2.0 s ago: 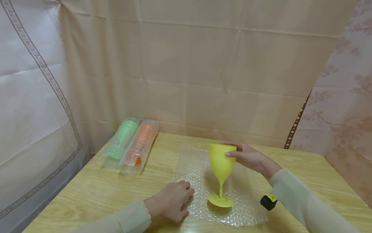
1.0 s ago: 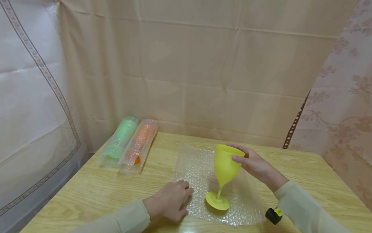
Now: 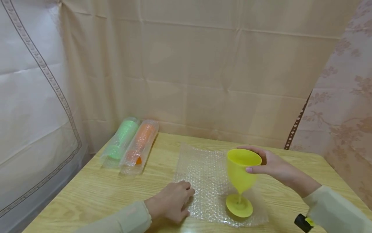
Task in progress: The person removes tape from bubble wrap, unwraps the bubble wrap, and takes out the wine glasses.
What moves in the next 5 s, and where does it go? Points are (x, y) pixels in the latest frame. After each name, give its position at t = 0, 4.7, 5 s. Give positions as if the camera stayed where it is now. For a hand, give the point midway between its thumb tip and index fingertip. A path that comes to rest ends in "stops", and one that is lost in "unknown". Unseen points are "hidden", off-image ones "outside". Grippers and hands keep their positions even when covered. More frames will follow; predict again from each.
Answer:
yellow plastic wine glass: (242, 179) hidden (286, 142)

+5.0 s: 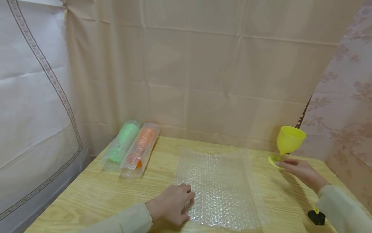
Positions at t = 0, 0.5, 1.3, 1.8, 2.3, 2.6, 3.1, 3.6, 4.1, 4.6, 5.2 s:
left hand: (191, 208) (191, 208) (191, 209) (190, 209) (190, 206) (192, 201) (187, 173) (153, 144) (138, 145) (144, 146) (147, 148)
right hand: (281, 161) (267, 160) (244, 187) (241, 202) (239, 210) stops

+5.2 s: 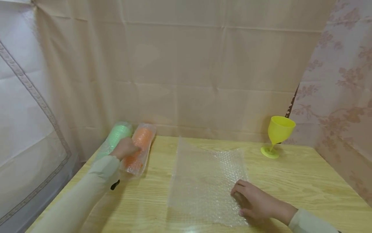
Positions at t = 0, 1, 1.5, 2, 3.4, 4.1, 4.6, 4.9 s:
orange plastic wine glass: (139, 146) (144, 155) (144, 160) (150, 158) (209, 164) (210, 171) stops
clear bubble wrap sheet: (138, 150) (142, 160) (143, 166) (149, 164) (209, 174) (210, 182) (212, 182) (213, 182)
left hand: (138, 150) (140, 159) (141, 163) (150, 161) (209, 171) (209, 180) (210, 185) (213, 188)

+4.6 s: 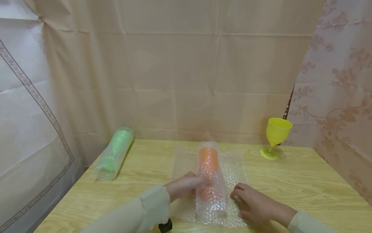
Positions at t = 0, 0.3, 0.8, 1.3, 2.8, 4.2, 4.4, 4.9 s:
left hand: (208, 186) (212, 189) (213, 191) (213, 191) (214, 188) (214, 180) stops
right hand: (234, 207) (235, 205) (236, 193) (224, 168) (218, 156) stops

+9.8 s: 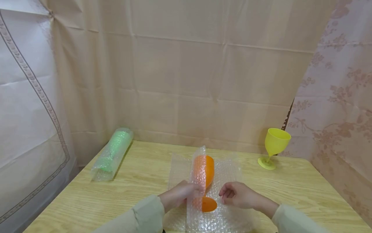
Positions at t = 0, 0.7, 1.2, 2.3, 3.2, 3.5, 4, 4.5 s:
clear bubble wrap sheet: (216, 193) (216, 193) (215, 194) (214, 193) (210, 193) (208, 193) stops
left hand: (203, 191) (203, 191) (199, 186) (212, 191) (188, 207) (180, 209) (178, 216) (178, 215)
right hand: (222, 200) (232, 211) (228, 216) (229, 219) (229, 218) (229, 218) (230, 218) (231, 208)

